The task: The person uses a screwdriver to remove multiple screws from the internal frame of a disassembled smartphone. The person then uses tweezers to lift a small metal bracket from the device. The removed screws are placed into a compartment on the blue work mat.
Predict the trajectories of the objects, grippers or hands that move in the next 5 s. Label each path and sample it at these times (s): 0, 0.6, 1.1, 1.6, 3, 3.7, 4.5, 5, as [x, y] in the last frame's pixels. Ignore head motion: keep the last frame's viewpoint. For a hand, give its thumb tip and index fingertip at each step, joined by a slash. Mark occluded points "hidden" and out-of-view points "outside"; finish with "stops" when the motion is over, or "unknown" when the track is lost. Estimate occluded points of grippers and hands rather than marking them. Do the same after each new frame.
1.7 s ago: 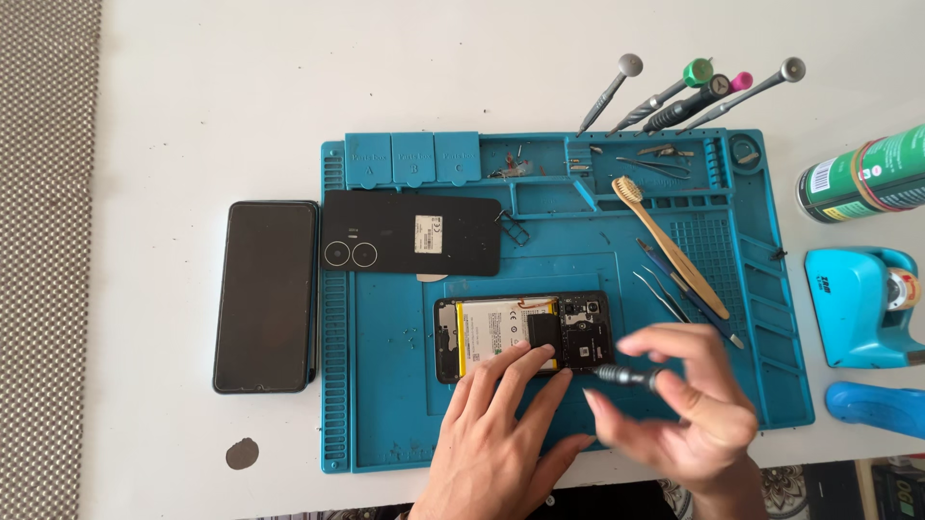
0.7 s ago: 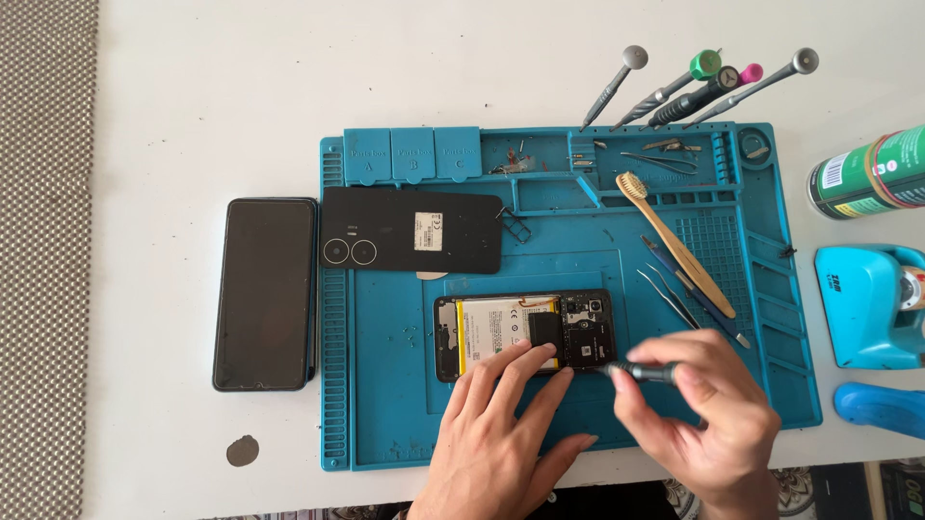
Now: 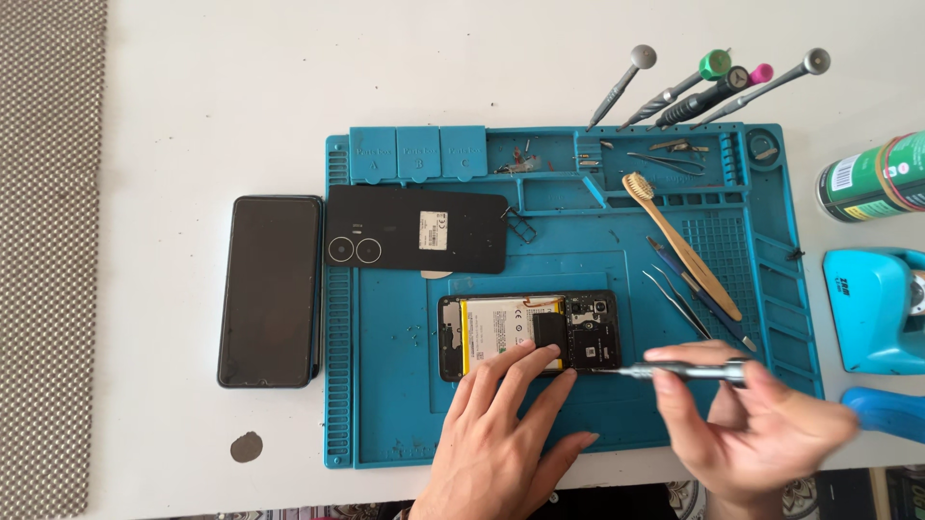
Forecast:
gray metal precision screwdriver: [682, 371] [694, 384] [695, 361] [676, 366] [668, 370] [664, 378] [680, 368] [677, 372]
left hand: [590, 440]/[565, 378] [540, 414]/[527, 403] [408, 360]/[400, 349] [575, 447]/[559, 405] [591, 441]/[570, 404] stops
right hand: [673, 367]/[765, 358] [681, 379]/[776, 368] [683, 365]/[763, 359] [656, 371]/[686, 366] [660, 392]/[730, 378] [643, 392]/[721, 381] [646, 364]/[742, 350] [640, 384]/[740, 362]

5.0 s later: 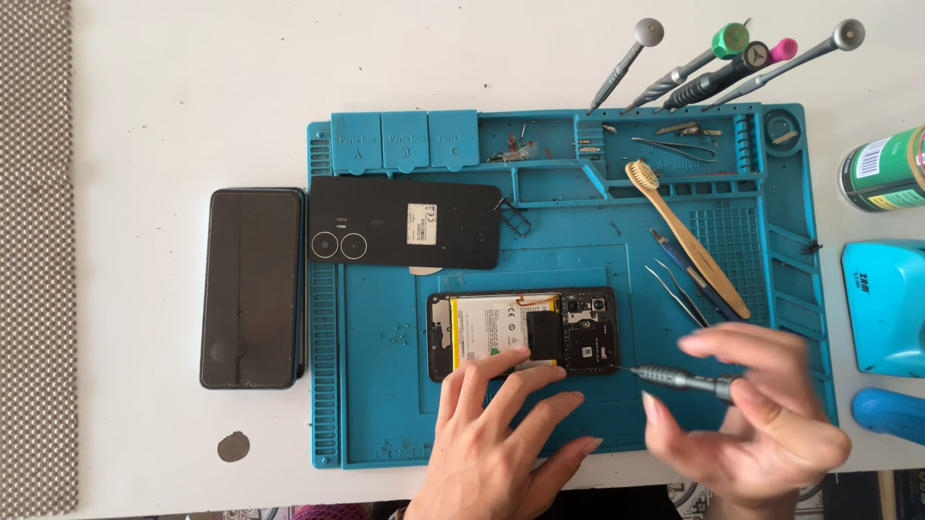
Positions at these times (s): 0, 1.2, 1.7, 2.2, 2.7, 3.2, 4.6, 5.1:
right hand: [645, 391]/[755, 376] [651, 384]/[757, 385] [671, 366]/[767, 364] [658, 398]/[727, 368] [651, 412]/[747, 382] [650, 406]/[747, 384] [658, 346]/[765, 350] [648, 370]/[764, 362]

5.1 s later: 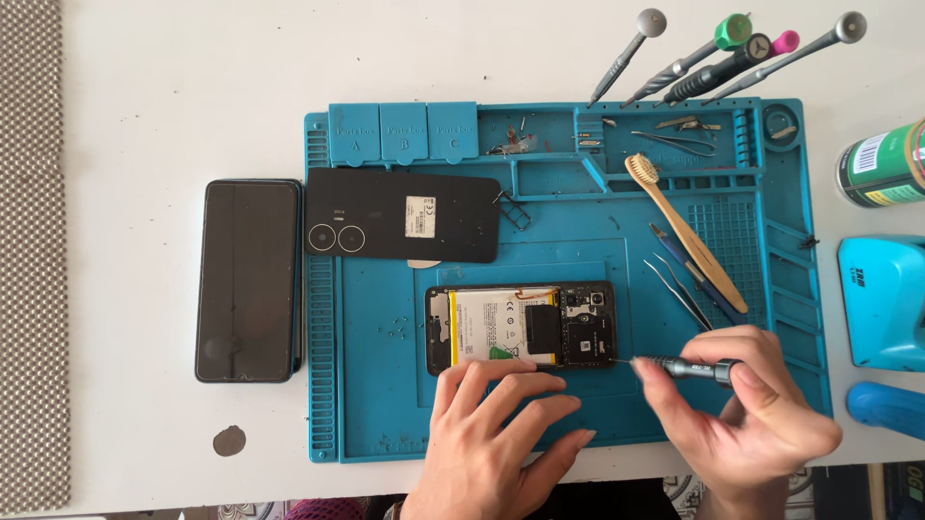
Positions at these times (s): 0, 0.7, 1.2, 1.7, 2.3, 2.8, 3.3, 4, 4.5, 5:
gray metal precision screwdriver: [685, 368] [667, 371] [672, 362] [685, 359] [675, 354] [674, 351] [674, 347] [697, 333] [669, 359] [679, 347]
right hand: [645, 362]/[762, 353] [646, 373]/[733, 356] [644, 366]/[687, 363] [665, 361]/[754, 349] [633, 353]/[739, 335] [636, 359]/[747, 343] [654, 346]/[671, 338] [678, 331]/[772, 321] [649, 386]/[722, 356] [655, 355]/[740, 326]

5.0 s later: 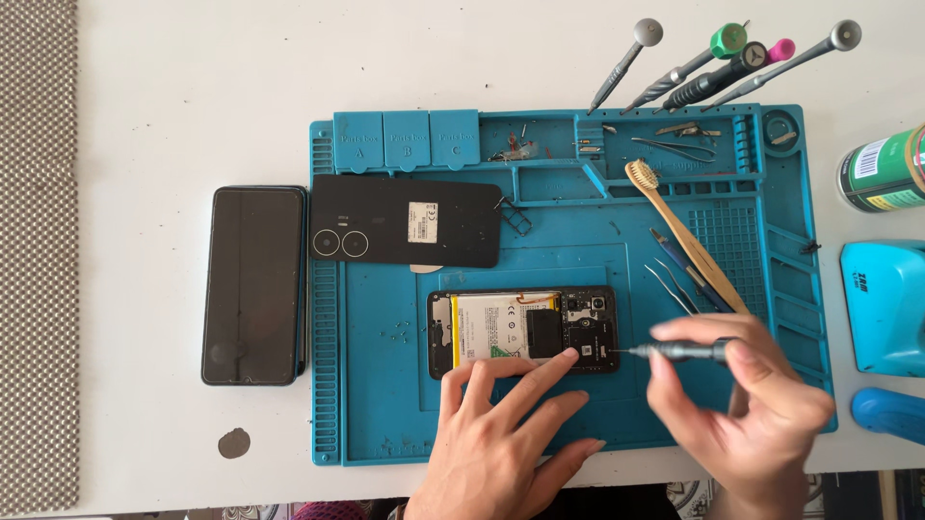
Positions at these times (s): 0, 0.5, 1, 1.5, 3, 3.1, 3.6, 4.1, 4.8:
gray metal precision screwdriver: [679, 351] [670, 364] [671, 361] [661, 371] [702, 367] [695, 365] [694, 362] [716, 364] [624, 376]
left hand: [594, 453]/[572, 408] [596, 452]/[575, 406] [595, 455]/[574, 407] [595, 452]/[574, 405] [379, 364]/[370, 351] [369, 361]/[363, 342] [554, 432]/[541, 392] [598, 444]/[580, 389] [600, 456]/[581, 400]
right hand: [656, 359]/[741, 331] [641, 373]/[718, 346] [660, 380]/[737, 356] [660, 376]/[714, 351] [695, 364]/[796, 358] [689, 368]/[785, 359] [685, 364]/[780, 353] [724, 364]/[802, 354] [626, 400]/[622, 360]

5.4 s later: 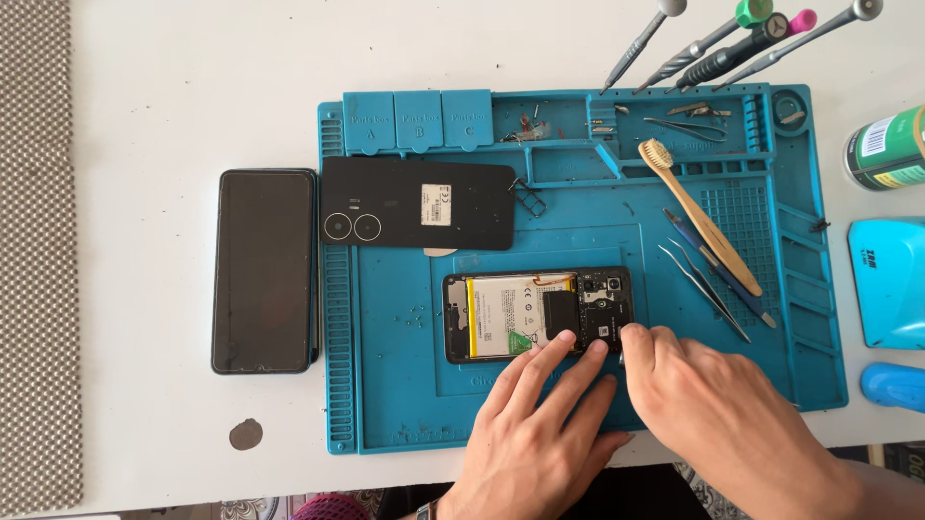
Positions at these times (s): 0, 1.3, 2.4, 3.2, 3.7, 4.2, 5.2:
gray metal precision screwdriver: [626, 357] [635, 343] [601, 407] [469, 385] [454, 366] [434, 388] [426, 401]
left hand: [621, 443]/[603, 384] [619, 438]/[600, 382] [543, 440]/[548, 424] [374, 371]/[362, 358] [358, 374]/[359, 381] [346, 375]/[351, 381] [383, 390]/[359, 344]
right hand: [661, 368]/[648, 342] [641, 372]/[659, 348] [573, 432]/[571, 428] [486, 415]/[471, 384] [470, 400]/[447, 369] [465, 435]/[431, 405] [447, 420]/[425, 396]

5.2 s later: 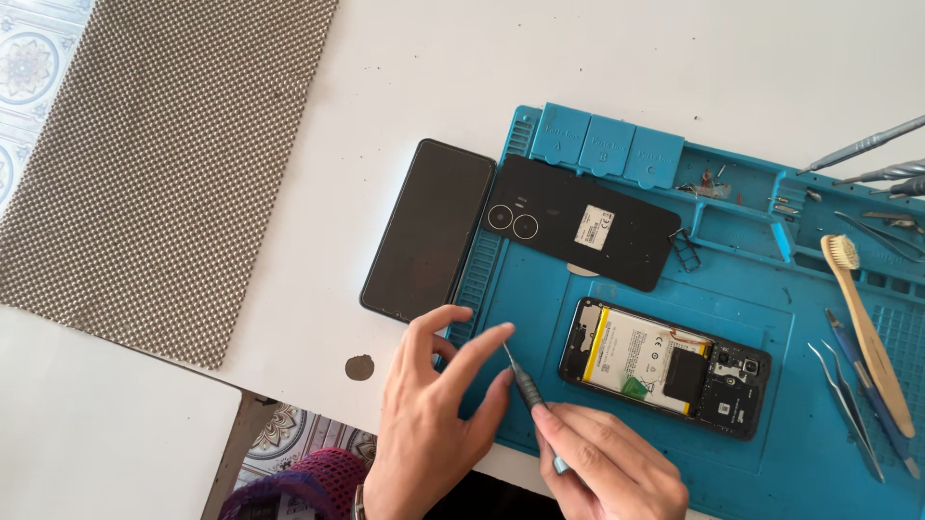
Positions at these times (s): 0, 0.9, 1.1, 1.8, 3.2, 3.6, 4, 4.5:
gray metal precision screwdriver: [535, 404] [920, 519] outside [844, 401] [809, 381] [811, 380] [799, 389] [815, 382]
left hand: [501, 378]/[499, 327] [510, 375]/[502, 338] [631, 479]/[638, 432] [728, 517]/[712, 421] stops
right hand: [544, 431]/[541, 400] [905, 516]/outside [924, 488]/outside [809, 405]/outside [795, 383]/[880, 341] [792, 382]/[891, 334] [766, 388]/[806, 382] [793, 385]/[822, 369]

